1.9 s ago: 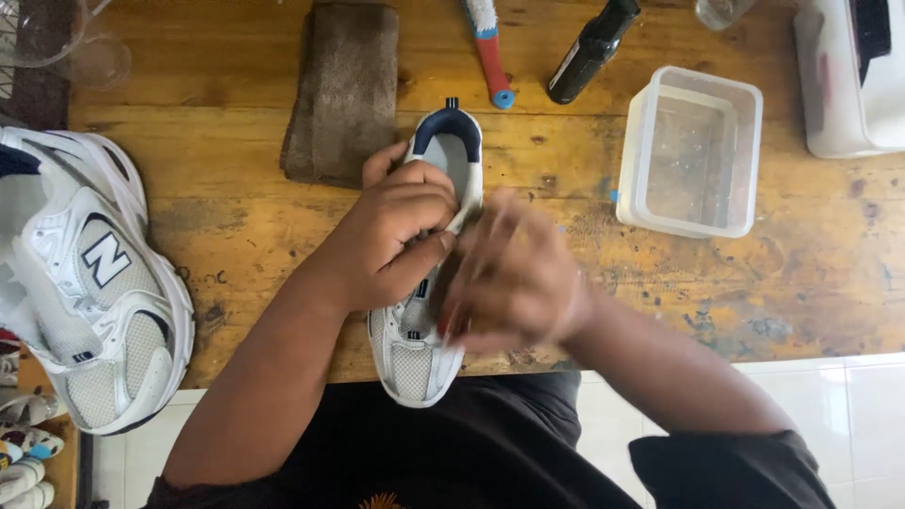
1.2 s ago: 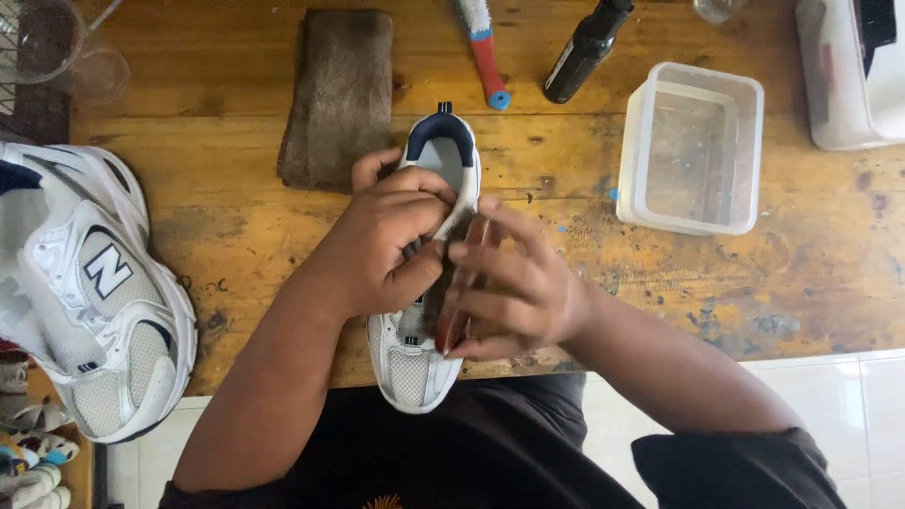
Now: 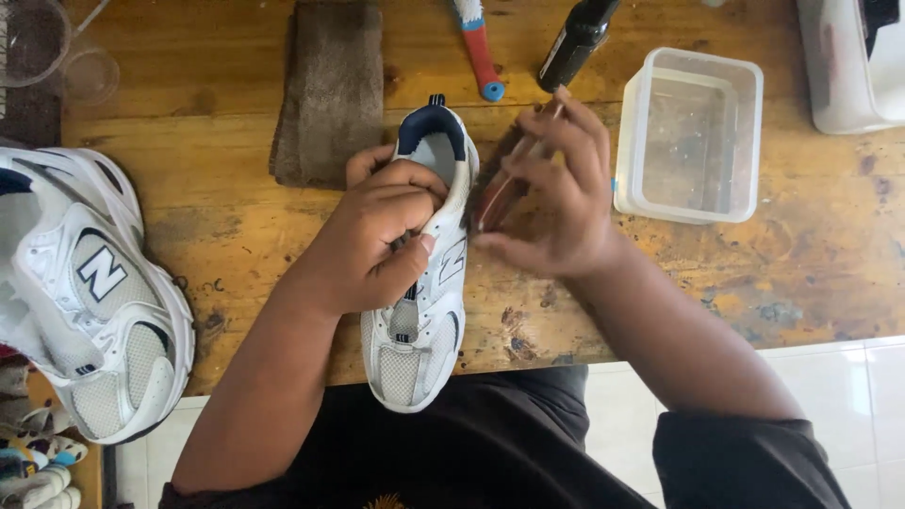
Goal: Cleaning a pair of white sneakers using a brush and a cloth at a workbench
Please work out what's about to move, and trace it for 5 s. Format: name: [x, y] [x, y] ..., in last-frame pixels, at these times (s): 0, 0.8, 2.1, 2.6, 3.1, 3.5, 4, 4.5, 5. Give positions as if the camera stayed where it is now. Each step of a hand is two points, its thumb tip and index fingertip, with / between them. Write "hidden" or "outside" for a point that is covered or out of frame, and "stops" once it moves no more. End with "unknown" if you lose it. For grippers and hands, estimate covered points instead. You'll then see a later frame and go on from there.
wooden shoe brush: [509, 170] [459, 245] [497, 190] [447, 272] [504, 185] [503, 189] [444, 279] [510, 187] [452, 269]
right hand: [475, 247]/[511, 166] [435, 327]/[454, 247] [458, 267]/[502, 182] [415, 355]/[439, 276] [465, 258]/[507, 174] [464, 259]/[508, 176] [413, 361]/[433, 284] [460, 260]/[508, 179] [425, 332]/[446, 257]

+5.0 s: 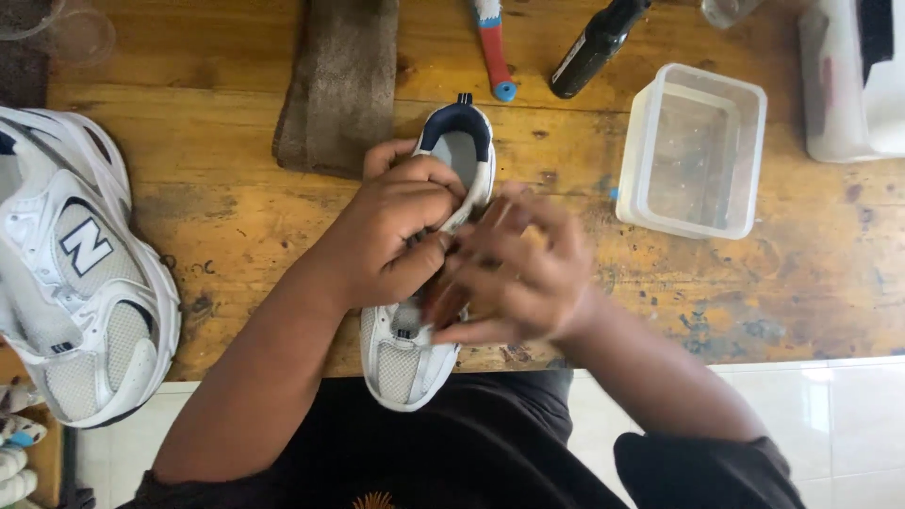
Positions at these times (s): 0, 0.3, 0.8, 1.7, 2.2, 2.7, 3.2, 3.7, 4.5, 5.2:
wooden shoe brush: [467, 264] [474, 252] [501, 216] [455, 281] [496, 213] [479, 248] [481, 237] [532, 224] [541, 180] [562, 184]
left hand: [442, 235]/[436, 247] [441, 232]/[435, 241] [436, 225]/[428, 235] [424, 217]/[421, 225] [426, 217]/[421, 226] [422, 205]/[404, 225] [417, 208]/[403, 225] [419, 213]/[437, 216] [430, 213]/[416, 222] [422, 199]/[434, 199]
right hand: [434, 327]/[463, 252] [436, 316]/[471, 244] [456, 287]/[504, 212] [430, 359]/[451, 293] [452, 282]/[494, 209] [444, 320]/[472, 257] [453, 311]/[464, 238] [514, 306]/[535, 204] [515, 214]/[523, 148] [546, 191]/[538, 141]

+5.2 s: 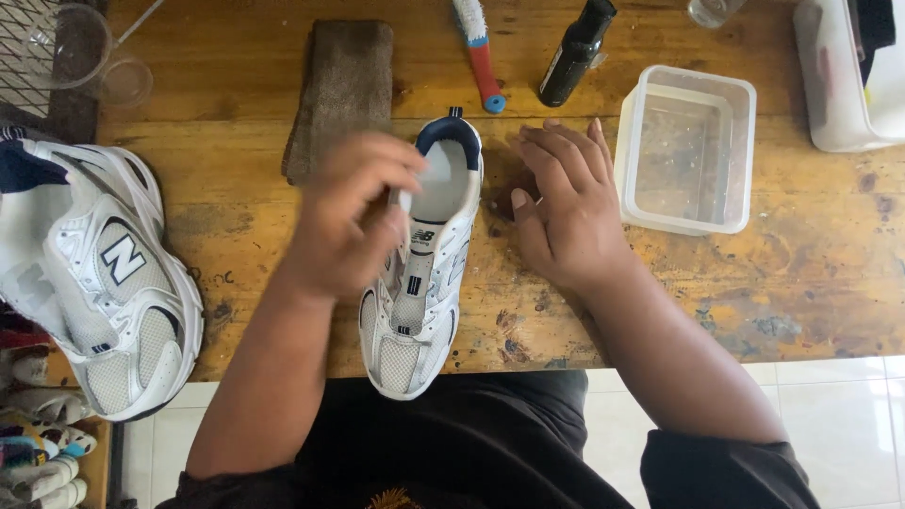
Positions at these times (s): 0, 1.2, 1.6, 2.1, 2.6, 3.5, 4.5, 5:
folded brown cloth: [342, 96] [309, 108] [295, 202] [597, 264] [514, 228] [504, 333] [481, 348] [505, 310]
left hand: [402, 203]/[416, 203] [300, 153]/[296, 122] [298, 283]/[288, 250] [471, 393]/[492, 327] [451, 228]/[447, 228] [437, 216]/[429, 241] [436, 216]/[430, 239] [428, 210]/[420, 236]
right hand: [524, 191]/[514, 145] [507, 226]/[504, 180] [517, 301]/[512, 235] [607, 281]/[623, 264] [528, 255]/[533, 195] [479, 364]/[441, 354] [443, 390]/[412, 360] [527, 321]/[509, 288]

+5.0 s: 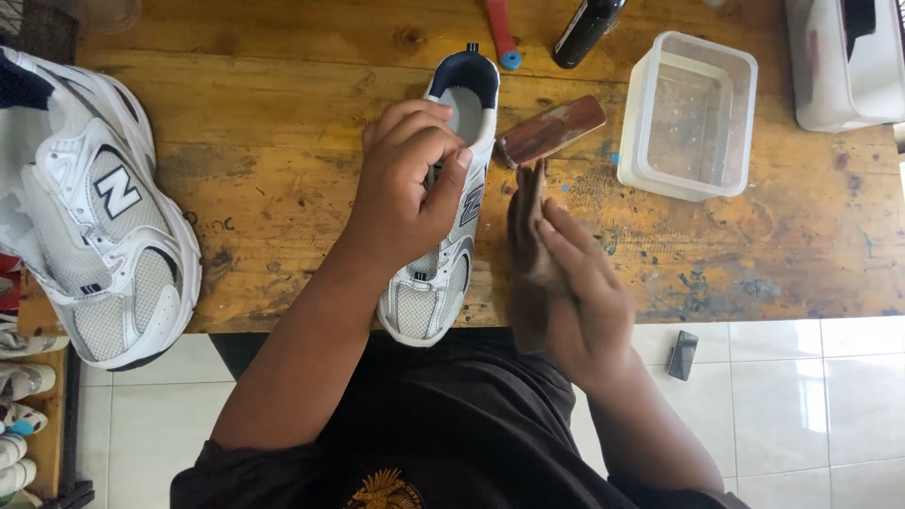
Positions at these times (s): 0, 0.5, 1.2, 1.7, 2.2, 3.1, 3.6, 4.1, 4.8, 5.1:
folded brown cloth: [530, 254] [508, 291] [501, 364] [498, 306] [509, 326] [508, 315] [502, 258] [473, 325] [470, 305] [486, 315]
left hand: [464, 147]/[451, 176] [460, 149]/[455, 173] [436, 134]/[439, 150] [440, 136]/[445, 153] [440, 135]/[447, 148] [446, 137]/[453, 153] [455, 146]/[459, 156] [458, 150]/[459, 156] [455, 148]/[455, 154] [455, 145]/[448, 153]
right hand: [555, 263]/[540, 229] [481, 326]/[435, 307] [503, 403]/[472, 382] [480, 350]/[442, 318] [444, 395]/[438, 382] [496, 347]/[454, 337] [475, 283]/[448, 253] [460, 374]/[421, 356] [451, 352]/[415, 339] [493, 353]/[471, 347]

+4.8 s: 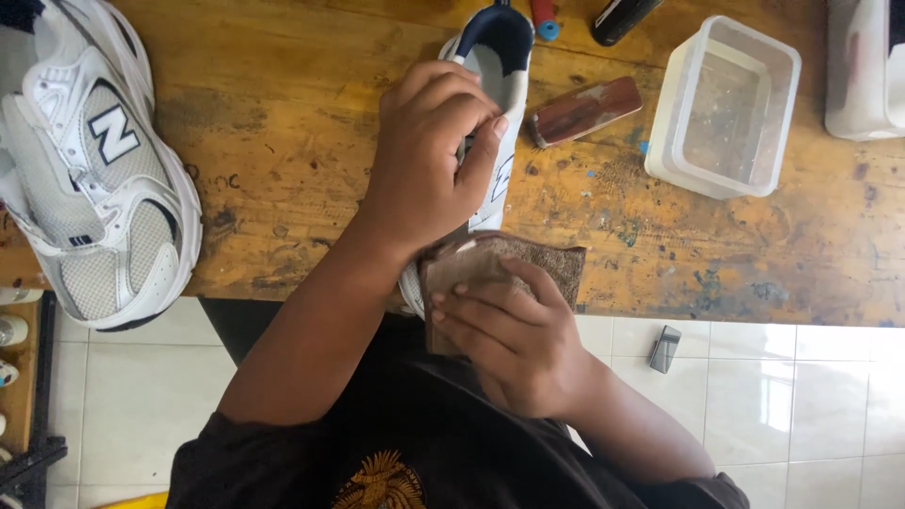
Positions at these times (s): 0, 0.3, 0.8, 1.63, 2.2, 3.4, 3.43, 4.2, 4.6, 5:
white and navy sneaker: [474, 167] [471, 169] [493, 175] [493, 175] [493, 175] [525, 149] [521, 149] [530, 150] [532, 164] [533, 168]
wooden shoe brush: [585, 112] [585, 112] [585, 112] [588, 114] [582, 114] [738, 99] [737, 98] [715, 101] [707, 99] [701, 99]
folded brown cloth: [499, 290] [513, 299] [589, 295] [325, 105] [322, 99] [311, 92] stops
left hand: [501, 119]/[496, 126] [500, 115]/[488, 125] [561, 280]/[555, 225] [298, 102]/[264, 41] [294, 42]/outside [523, 122]/[485, 132] [514, 124]/[483, 133] [522, 117]/[499, 136] [521, 124]/[504, 137] [521, 125]/[506, 136]
right hand: [477, 337]/[438, 320] [522, 341]/[499, 334] [642, 314]/[650, 288] [627, 125]/[624, 82] [595, 141]/[603, 102] [741, 116]/[777, 98] [739, 115]/[773, 101] [738, 105]/[743, 98] [729, 102]/[735, 92] [713, 109]/[733, 95]

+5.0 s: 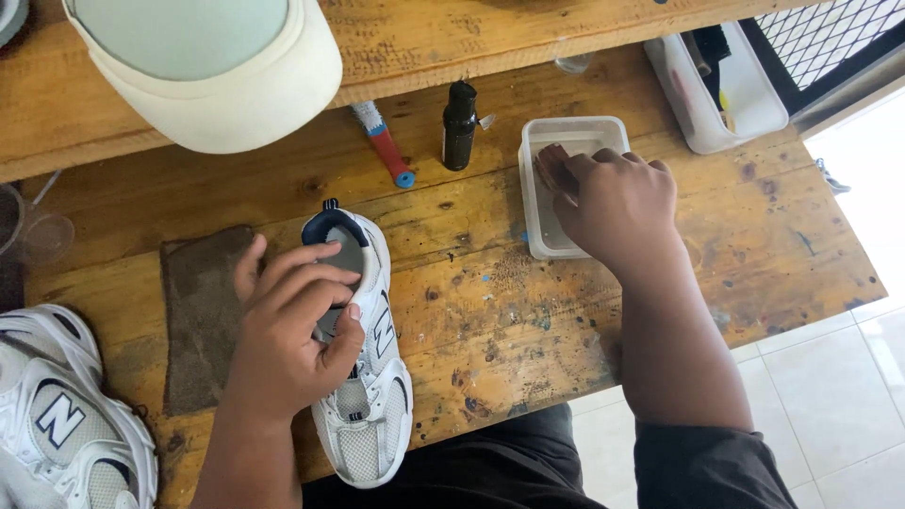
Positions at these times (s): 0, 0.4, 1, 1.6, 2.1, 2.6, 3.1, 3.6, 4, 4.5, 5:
wooden shoe brush: [559, 175] [557, 173] [594, 148] [603, 142] [602, 146] [596, 146] stops
right hand: [557, 192]/[570, 173] [549, 165]/[566, 177] [604, 163]/[617, 114] [611, 160]/[632, 106] [607, 164]/[633, 112] [602, 166]/[626, 112] stops

